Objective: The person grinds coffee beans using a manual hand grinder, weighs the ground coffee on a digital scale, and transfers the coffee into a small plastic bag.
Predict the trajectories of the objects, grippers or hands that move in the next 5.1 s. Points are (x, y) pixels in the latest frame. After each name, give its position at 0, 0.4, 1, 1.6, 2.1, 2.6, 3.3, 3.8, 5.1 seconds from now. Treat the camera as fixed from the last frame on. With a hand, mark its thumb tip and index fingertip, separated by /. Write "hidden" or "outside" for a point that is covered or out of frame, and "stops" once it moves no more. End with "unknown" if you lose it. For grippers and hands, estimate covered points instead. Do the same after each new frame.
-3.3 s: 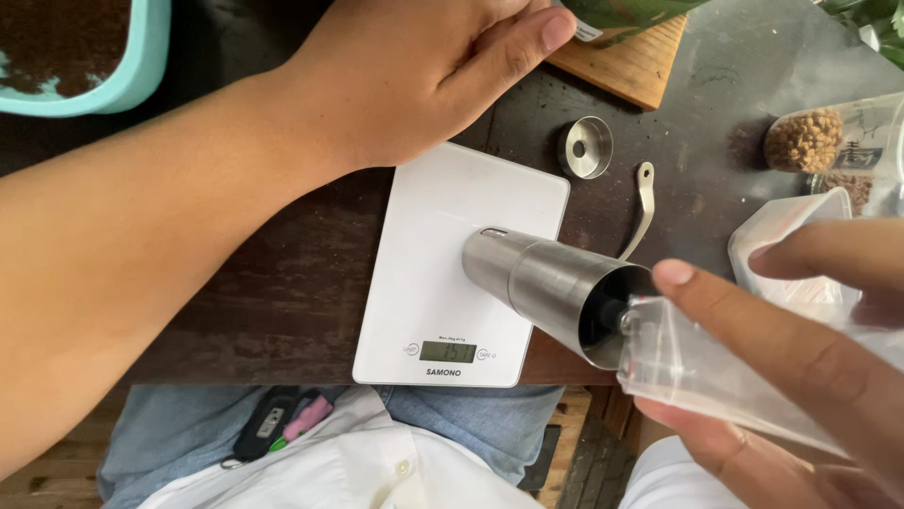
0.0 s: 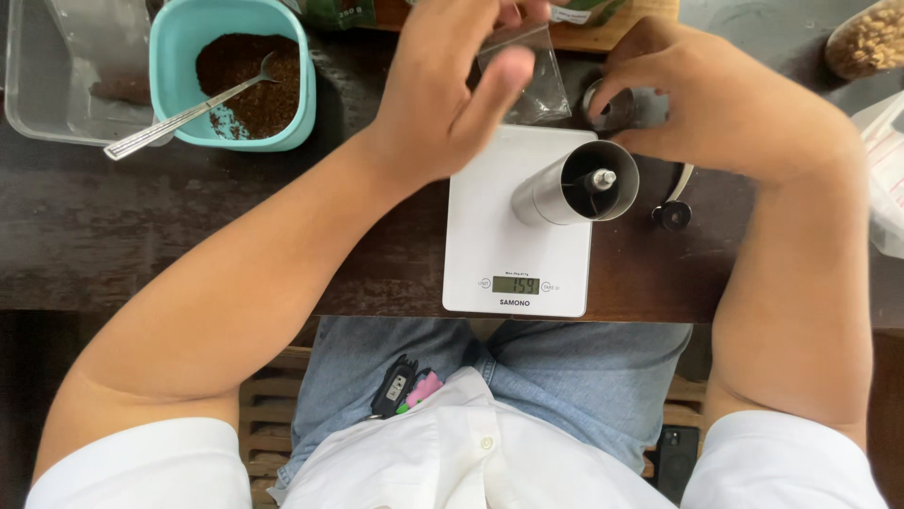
steel hand grinder body: (572, 187) (573, 180) (537, 55) (533, 51) (528, 55) (530, 65) (532, 71) (551, 95) (563, 173)
round steel grinder lid: (610, 105) (631, 44) (620, 36) (587, 45) (584, 53) (580, 61) (582, 72) (604, 99) (603, 179)
metal crank handle with black knob: (679, 188) (679, 188) (679, 188) (679, 188) (679, 188) (679, 188) (681, 166) (674, 161) (636, 237)
left hand: (519, 104)/(566, 18) (593, 238)/(580, 171) (560, 91)/(549, 30) (531, 82)/(531, 13) (535, 85)/(532, 21) (538, 83)/(532, 37) (529, 90)/(536, 35) (538, 111)/(547, 68) (579, 204)/(587, 158)
right hand: (618, 143)/(591, 120) (628, 78)/(639, 76) (590, 75)/outside (550, 98)/(609, 3) (547, 88)/(568, 35) (540, 103)/(573, 26) (642, 209)/(668, 181) (648, 219)/(659, 228) (585, 290)/(595, 272)

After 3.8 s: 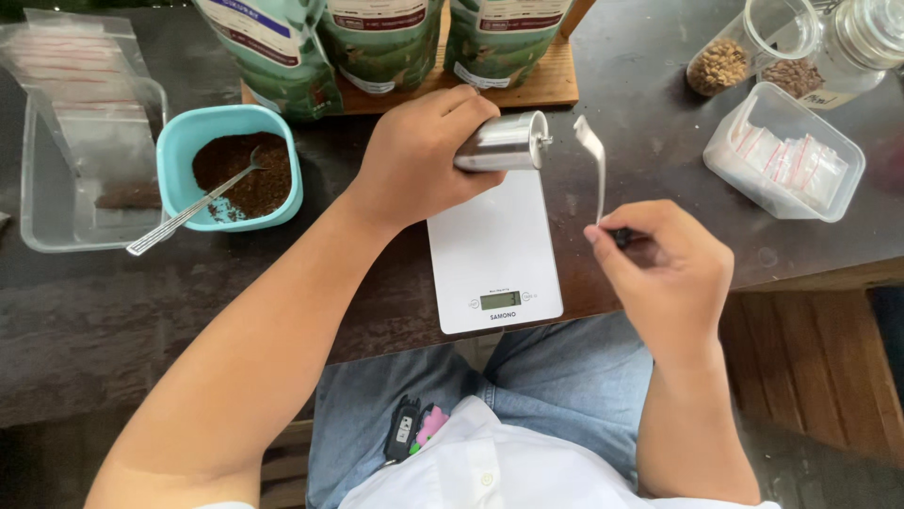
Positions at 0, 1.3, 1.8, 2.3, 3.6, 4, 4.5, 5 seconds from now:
steel hand grinder body: (497, 144) (517, 197) (444, 166) (361, 132) hidden (348, 151) (454, 231) (459, 209)
round steel grinder lid: (538, 140) (553, 200) (467, 152) (370, 98) hidden (360, 119) (493, 226) (500, 200)
metal crank handle with black knob: (602, 177) (590, 241) (542, 184) (464, 91) hidden (488, 56) (537, 136) (502, 66)
left hand: (489, 158)/(490, 125) (539, 222)/(536, 185) (538, 244)/(536, 244) (435, 111)/(421, 124) (514, 228)/(502, 212) (421, 129)/(419, 140) (496, 215)/(471, 209) (490, 196)/(484, 184)
right hand: (594, 224)/(604, 229) (560, 288)/(564, 273) (393, 282)/(401, 282) (447, 174)/(471, 205) (418, 213)/(359, 197) (487, 95)/(470, 74) (473, 63)/(449, 21) (415, 276)/(423, 273)

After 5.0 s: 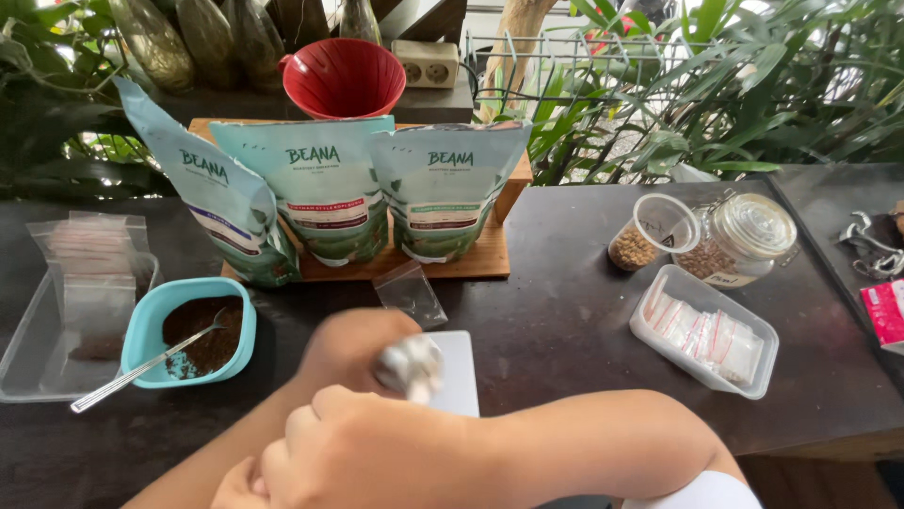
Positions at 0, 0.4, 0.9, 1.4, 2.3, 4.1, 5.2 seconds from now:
steel hand grinder body: (401, 365) (301, 312) (355, 350) (407, 414) hidden (355, 342) (314, 308)
round steel grinder lid: (421, 366) (294, 296) (359, 346) (424, 417) hidden (358, 339) (310, 295)
metal crank handle with black knob: (363, 293) (345, 256) (378, 279) (401, 368) hidden (388, 279) (354, 262)
left hand: (414, 362)/(406, 352) (359, 297)/(348, 306) (405, 356)/(389, 340) (437, 417)/(423, 392) (386, 342)/(375, 340) (405, 352)/(378, 328) (375, 310)/(348, 304)
right hand: (308, 449)/(312, 448) (398, 241)/(376, 213) (418, 206)/(395, 187) (377, 268)/(333, 252) (291, 405)/(286, 419) (430, 229)/(409, 217) (402, 234)/(400, 246)

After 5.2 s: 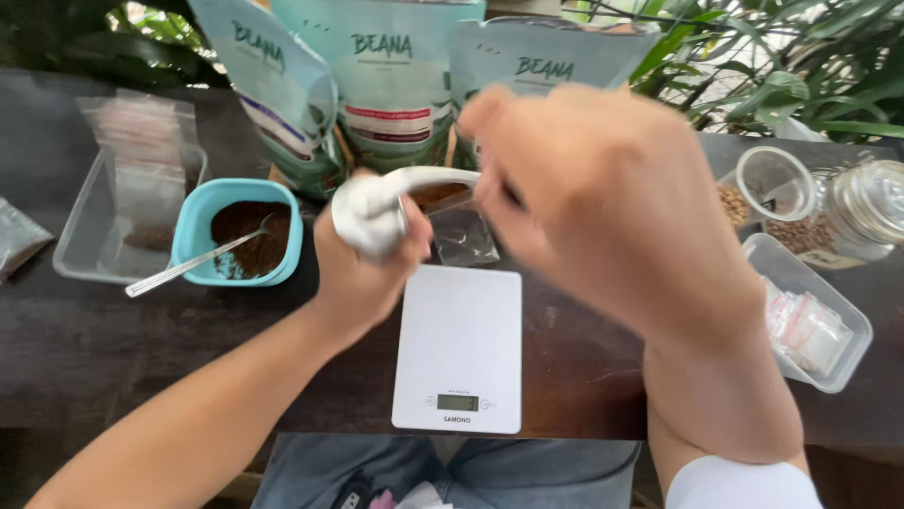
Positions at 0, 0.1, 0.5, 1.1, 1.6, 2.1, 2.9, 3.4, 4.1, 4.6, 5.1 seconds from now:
steel hand grinder body: (370, 225) (378, 205) (423, 288) (409, 252) (423, 277) (452, 318) (408, 213) (391, 206) (448, 259) (422, 222) (394, 209)
round steel grinder lid: (367, 211) (377, 182) (430, 288) (418, 249) (439, 276) (472, 323) (422, 196) (397, 186) (472, 254) (439, 207) (405, 189)
metal crank handle with black knob: (431, 177) (410, 201) (464, 204) (472, 181) (477, 195) (450, 242) (459, 242) (469, 200) (474, 288) (461, 251) (474, 210)
left hand: (435, 237)/(406, 226) (437, 217)/(417, 229) (473, 303)/(446, 265) (464, 260)/(437, 244) (473, 287)/(449, 266) (482, 323)/(469, 290) (450, 233)/(437, 217) (443, 223)/(419, 214) (465, 274)/(448, 257) (462, 248)/(448, 222) (448, 229)/(431, 213)
right hand: (492, 150)/(489, 163) (386, 263)/(436, 299) (475, 142)/(494, 153) (493, 151)/(533, 146) (480, 163)/(505, 168) (487, 208)/(457, 223) (493, 361)/(495, 354) (534, 280)/(526, 273) (475, 426)/(488, 416) (486, 380)/(483, 378) (539, 303)/(526, 292)

